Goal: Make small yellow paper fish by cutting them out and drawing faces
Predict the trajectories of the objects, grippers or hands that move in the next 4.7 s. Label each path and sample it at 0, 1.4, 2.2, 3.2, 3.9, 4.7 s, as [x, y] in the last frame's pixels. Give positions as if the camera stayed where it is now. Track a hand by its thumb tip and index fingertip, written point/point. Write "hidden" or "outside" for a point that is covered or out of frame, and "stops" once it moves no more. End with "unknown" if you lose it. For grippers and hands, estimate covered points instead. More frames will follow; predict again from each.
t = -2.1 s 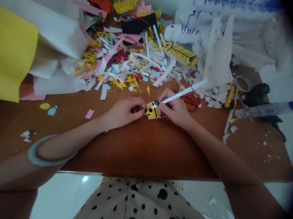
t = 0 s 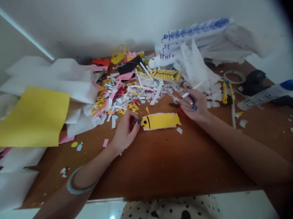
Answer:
yellow paper fish with a plain body: [161, 121] [152, 116] [148, 119] stops
white marker pen: [194, 89] [187, 120] [186, 112] [187, 112] [185, 115] [185, 115]
left hand: [139, 122]/[137, 119] [141, 126]/[140, 114] [141, 127]/[142, 112] [139, 127]/[138, 115] stops
right hand: [185, 90]/[189, 93] [167, 116]/[165, 118] [168, 112]/[166, 113] [168, 111]/[166, 111] [166, 115]/[170, 115] [166, 115]/[170, 116]

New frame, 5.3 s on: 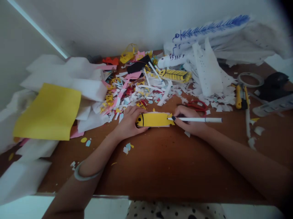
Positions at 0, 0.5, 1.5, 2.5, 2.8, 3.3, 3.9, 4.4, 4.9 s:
white marker pen: [195, 119] [194, 118] [195, 117] [194, 115] [197, 109] [194, 107] stops

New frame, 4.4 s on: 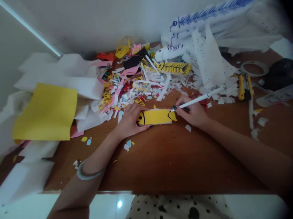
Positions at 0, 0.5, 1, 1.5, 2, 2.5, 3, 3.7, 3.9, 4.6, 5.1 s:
yellow paper fish with a plain body: [157, 117] [157, 116] [157, 117] [157, 117] [157, 118] [157, 117] [157, 117] [156, 112] [156, 112] [154, 111] [154, 111]
white marker pen: [196, 100] [195, 102] [195, 102] [199, 108] [194, 104] [195, 100] [195, 102] [204, 96] [201, 104] [198, 114] [198, 113]
left hand: [150, 124]/[147, 112] [149, 124]/[147, 112] [150, 125]/[148, 112] [149, 125]/[149, 112] [150, 125]/[148, 112] [150, 125]/[148, 112] [150, 125]/[149, 112] [137, 110]/[133, 93] [138, 114]/[138, 107] [136, 113]/[136, 112] [125, 108]/[128, 104]
right hand: [174, 109]/[177, 109] [174, 111]/[176, 110] [173, 112]/[176, 112] [174, 111]/[174, 110] [172, 114]/[174, 115] [173, 109]/[175, 111] [173, 112]/[174, 113] [178, 102]/[179, 105] [179, 100]/[174, 101] [177, 106]/[169, 107] [176, 106]/[170, 108]

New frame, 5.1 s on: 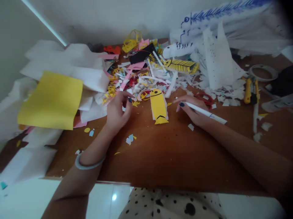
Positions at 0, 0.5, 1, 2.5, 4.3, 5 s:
white marker pen: [203, 112] [202, 112] [203, 112] [203, 113] [203, 113] [204, 122]
left hand: [130, 101]/[133, 98] [162, 139]/[157, 136] [126, 101]/[121, 98] [116, 95]/[122, 90] [111, 106]/[98, 104] [104, 103]/[99, 95]
right hand: [181, 103]/[174, 105] [181, 104]/[174, 105] [181, 104]/[174, 105] [181, 106]/[174, 107] [180, 106]/[174, 106] [178, 112]/[170, 110]

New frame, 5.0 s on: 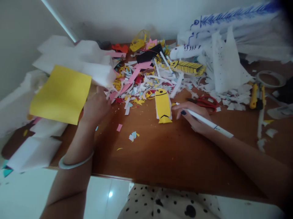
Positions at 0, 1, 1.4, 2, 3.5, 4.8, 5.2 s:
white marker pen: [208, 123] [194, 129] [191, 128] [188, 129] [184, 134] stops
left hand: [109, 99]/[105, 91] [108, 99]/[108, 95] [105, 98]/[100, 94] [102, 97]/[99, 90] [145, 122]/[155, 116] [146, 125]/[155, 117] [147, 125]/[156, 116]
right hand: [182, 111]/[174, 110] [173, 123]/[171, 123] [173, 123]/[169, 122] [172, 122]/[169, 122] [169, 126]/[167, 126] stops

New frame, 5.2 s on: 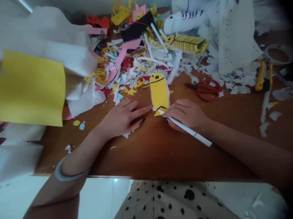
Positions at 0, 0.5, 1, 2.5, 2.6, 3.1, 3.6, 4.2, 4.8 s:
white marker pen: [185, 128] [211, 112] [206, 114] [203, 117] [202, 118] [200, 124] [199, 127] [198, 123] [199, 125]
left hand: [141, 119]/[151, 108] [143, 115]/[148, 109] [151, 111]/[152, 108] [152, 116]/[162, 105] stops
right hand: [167, 119]/[165, 120] [189, 98]/[185, 94] [189, 106]/[183, 101] [184, 113]/[180, 111] [184, 114]/[179, 113] [182, 118]/[178, 119] [181, 120]/[176, 121] [181, 117]/[176, 118] [181, 117]/[177, 118]

